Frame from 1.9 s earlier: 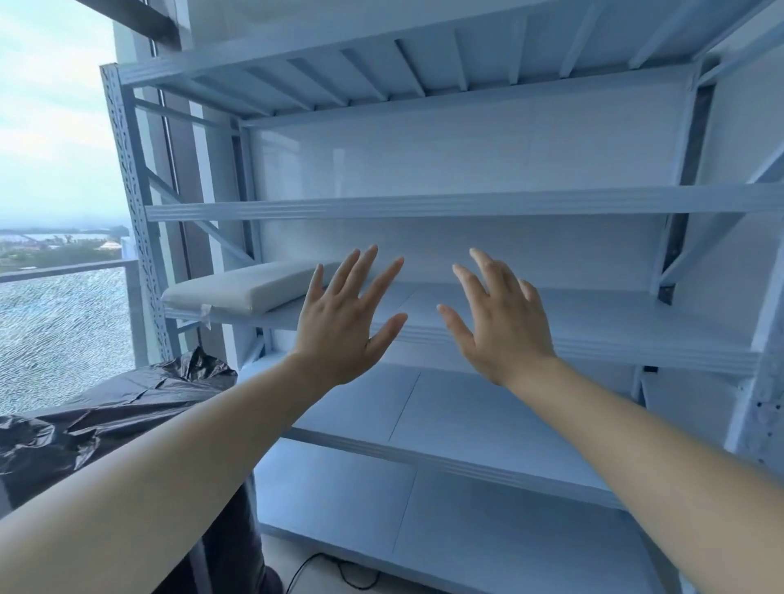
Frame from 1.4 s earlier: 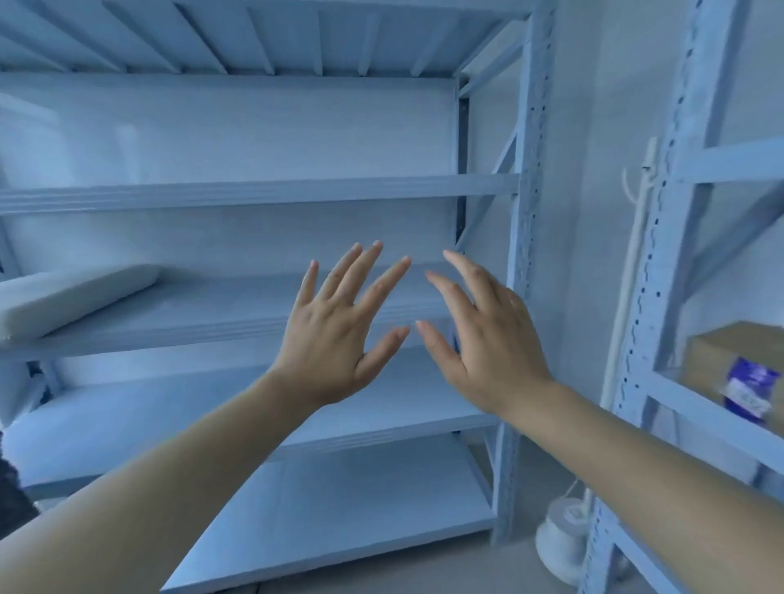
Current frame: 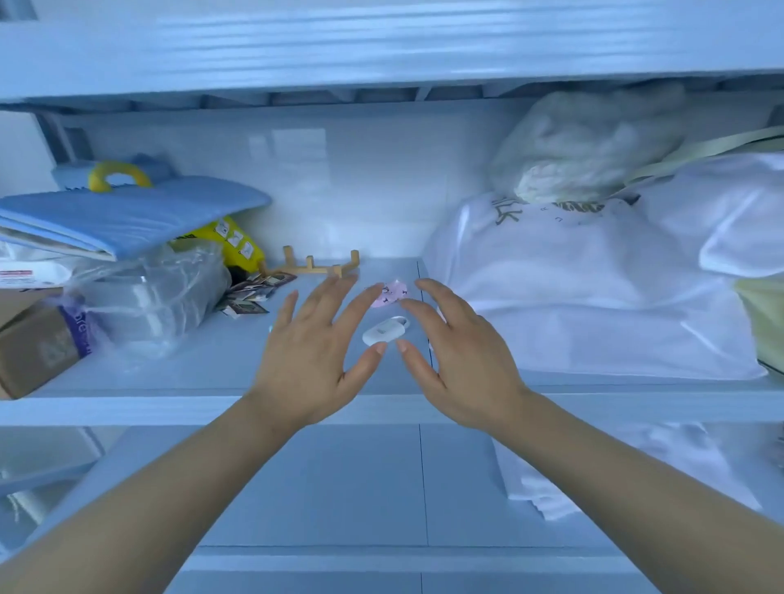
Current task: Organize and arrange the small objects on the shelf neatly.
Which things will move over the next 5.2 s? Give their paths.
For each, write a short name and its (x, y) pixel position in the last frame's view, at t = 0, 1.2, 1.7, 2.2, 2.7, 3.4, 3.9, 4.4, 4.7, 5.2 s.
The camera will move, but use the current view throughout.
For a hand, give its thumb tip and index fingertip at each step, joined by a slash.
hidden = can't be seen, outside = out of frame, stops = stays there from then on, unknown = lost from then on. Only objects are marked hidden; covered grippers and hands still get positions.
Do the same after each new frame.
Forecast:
teal power bank: (290, 332) (290, 332) (313, 340) (323, 331) (334, 326) (327, 323) (318, 319) (322, 314) (326, 310) (324, 307)
white oval device: (385, 331) (382, 332) (350, 328) (358, 323) (366, 320) (359, 318) stops
left hand: (380, 339)/(376, 285) (367, 325)/(372, 307) (320, 339)/(328, 326) (329, 335)/(336, 314) (338, 332)/(348, 315) (338, 328)/(348, 316) (330, 330)/(336, 309) (333, 332)/(343, 314) (336, 327)/(346, 304) (340, 322)/(347, 301)
right hand: (404, 338)/(404, 299) (377, 343)/(379, 318) (344, 336)/(347, 316) (355, 330)/(361, 314) (359, 329)/(363, 308) (352, 327)/(352, 311) (353, 332)/(349, 316) (348, 334)/(349, 316) (364, 303)/(365, 299) (372, 297)/(374, 299)

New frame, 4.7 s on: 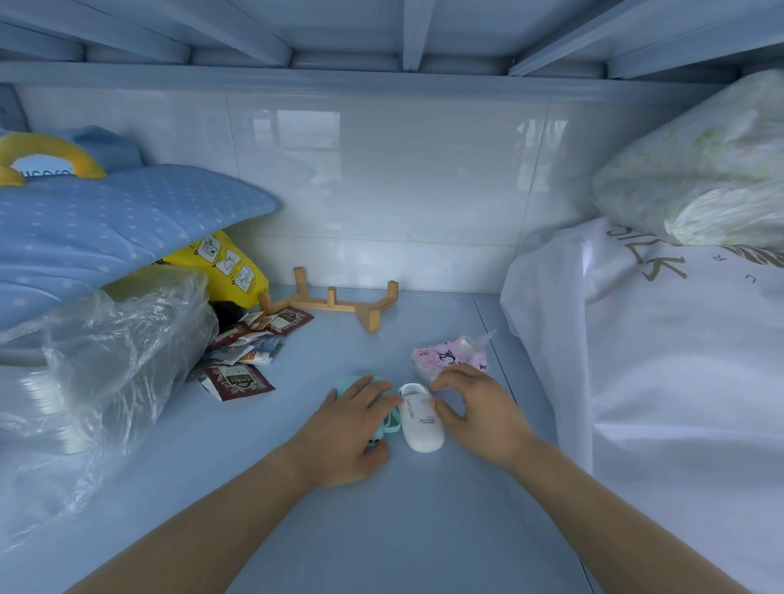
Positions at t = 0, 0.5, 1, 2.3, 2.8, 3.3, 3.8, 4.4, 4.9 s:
teal power bank: (370, 408) (369, 407) (384, 421) (360, 394) (364, 395) (364, 397) (375, 405) (391, 438) (397, 489)
white oval device: (420, 419) (420, 419) (420, 419) (425, 427) (429, 430) (428, 431) (445, 441) (454, 473) (472, 511)
pink tissue pack: (450, 359) (443, 360) (413, 369) (412, 374) (415, 379) (419, 377) (436, 383) (440, 409) (440, 443)
left hand: (386, 438)/(401, 393) (395, 434)/(403, 390) (403, 396)/(401, 341) (385, 432)/(396, 387) (390, 432)/(399, 392) (388, 430)/(404, 394) (407, 437)/(415, 405) (417, 482)/(427, 436) (434, 542)/(437, 481)
right hand: (433, 398)/(432, 388) (438, 378)/(437, 377) (440, 373)/(429, 374) (423, 443)/(406, 404) (418, 443)/(405, 412) (433, 435)/(408, 410) (451, 446)/(413, 413) (450, 484)/(428, 456) (460, 532)/(450, 511)

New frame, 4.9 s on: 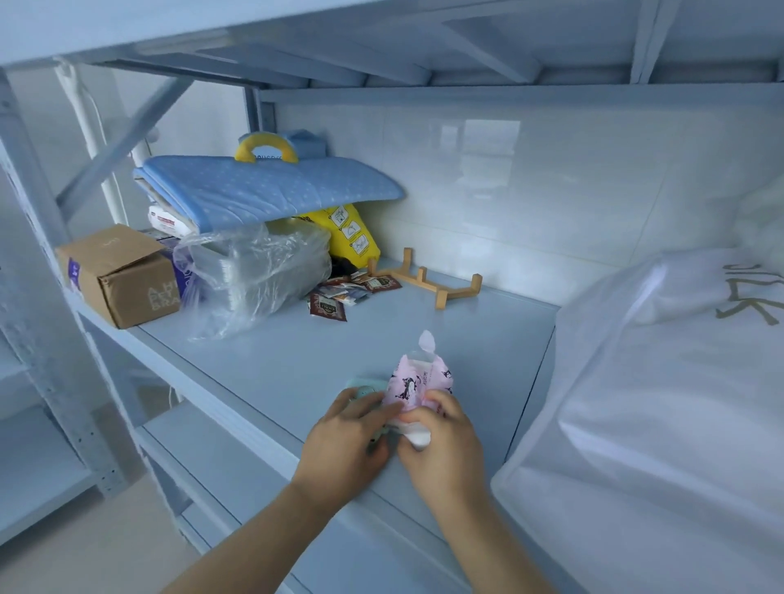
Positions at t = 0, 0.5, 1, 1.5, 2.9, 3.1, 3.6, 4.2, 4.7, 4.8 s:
teal power bank: (366, 389) (361, 404) (279, 407) outside outside outside outside outside outside outside
white oval device: (415, 434) (416, 448) (345, 442) outside outside outside outside outside outside outside
pink tissue pack: (419, 383) (414, 389) (341, 379) outside outside outside outside outside outside outside
left hand: (383, 441)/(401, 403) (382, 435)/(394, 394) (296, 464)/(313, 415) outside outside outside outside outside outside outside
right hand: (402, 444)/(398, 423) (403, 453)/(400, 436) (329, 455)/(324, 437) outside outside outside outside outside outside outside

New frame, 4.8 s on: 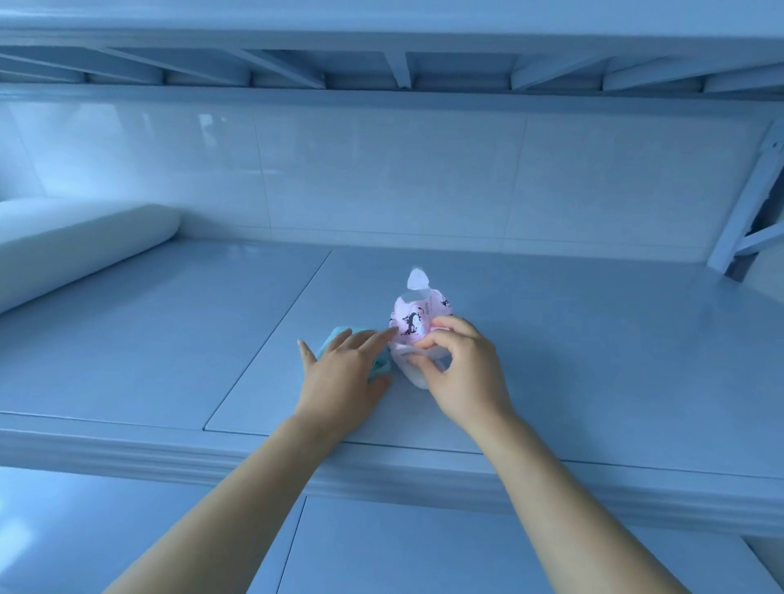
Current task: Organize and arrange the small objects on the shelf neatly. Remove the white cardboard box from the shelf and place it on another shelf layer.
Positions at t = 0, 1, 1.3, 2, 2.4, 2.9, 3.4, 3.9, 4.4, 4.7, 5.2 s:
teal power bank: (355, 347) (327, 347) (324, 350) (350, 337) (352, 342) (352, 342) hidden hidden hidden hidden hidden
white oval device: (416, 367) (412, 353) (404, 350) (412, 350) (405, 350) (405, 350) hidden hidden hidden hidden hidden
pink tissue pack: (420, 317) (469, 331) (469, 331) (469, 331) (469, 331) (469, 331) hidden hidden hidden hidden hidden
left hand: (383, 368)/(391, 322) (394, 375)/(391, 342) (360, 381)/(386, 349) (393, 372)/(400, 336) (388, 376)/(394, 351) (517, 506)/(525, 448) unknown
right hand: (409, 353)/(414, 351) (440, 361)/(425, 352) (423, 368)/(406, 360) (412, 361)/(407, 350) (424, 367)/(420, 366) (561, 516)/(564, 506) unknown

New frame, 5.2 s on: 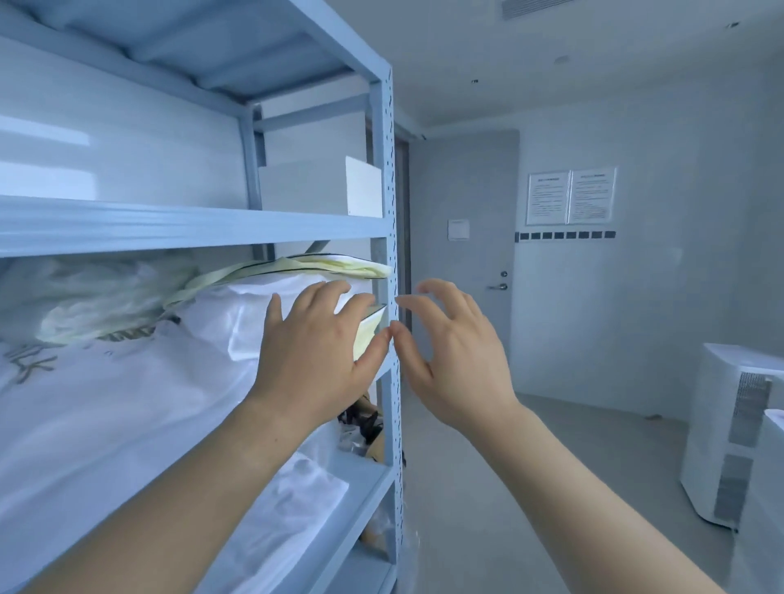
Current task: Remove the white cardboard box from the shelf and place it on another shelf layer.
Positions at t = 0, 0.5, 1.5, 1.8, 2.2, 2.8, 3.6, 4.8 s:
white cardboard box: (328, 189) (328, 189) (328, 189) (328, 189) (332, 187) (326, 187) (353, 192) (384, 254)
left hand: (382, 326)/(369, 304) (430, 256)/(415, 245) (385, 208)/(378, 196) (384, 196)/(375, 186) (372, 186)/(364, 169) (370, 181)/(357, 161) (402, 178)/(392, 169) (463, 289)/(467, 284)
right hand: (396, 322)/(401, 302) (453, 251)/(445, 242) (387, 204)/(385, 194) (384, 189)/(382, 180) (370, 186)/(369, 168) (367, 181)/(369, 161) (402, 179)/(398, 166) (459, 278)/(459, 267)

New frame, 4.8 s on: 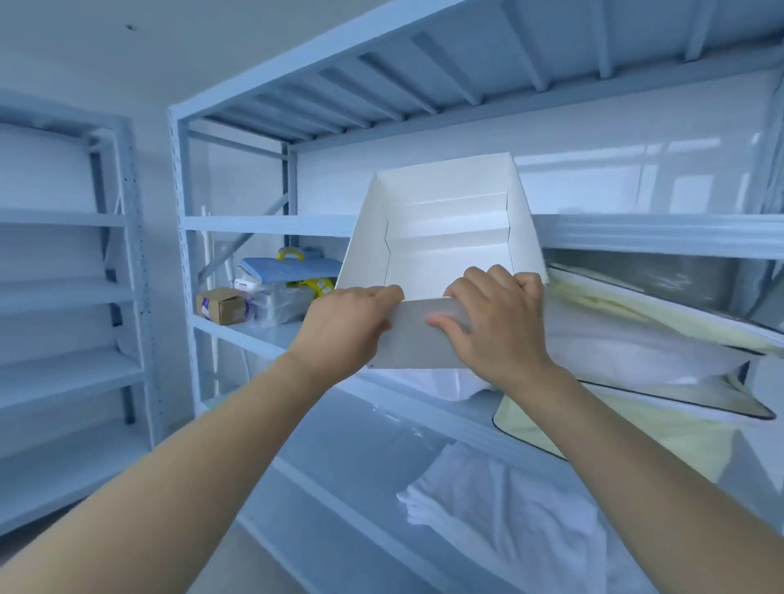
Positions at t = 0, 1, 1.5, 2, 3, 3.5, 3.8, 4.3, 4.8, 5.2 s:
white cardboard box: (439, 263) (142, 413) (64, 406) (15, 357) (30, 278) (24, 281) (30, 279) (45, 272) stops
left hand: (379, 318)/(381, 312) (112, 453)/(113, 433) (34, 436)/(38, 420) outside (24, 270)/(17, 278) (15, 275)/(11, 279) (21, 277)/(17, 280) (36, 265)/(33, 270) stops
right hand: (433, 314)/(458, 303) (143, 429)/(166, 415) (63, 415)/(84, 404) (16, 361)/(33, 354) (28, 279)/(42, 278) (20, 282)/(32, 281) (26, 282)/(37, 280) (46, 273)/(51, 264) (53, 271)/(58, 262) (50, 271)/(57, 263)

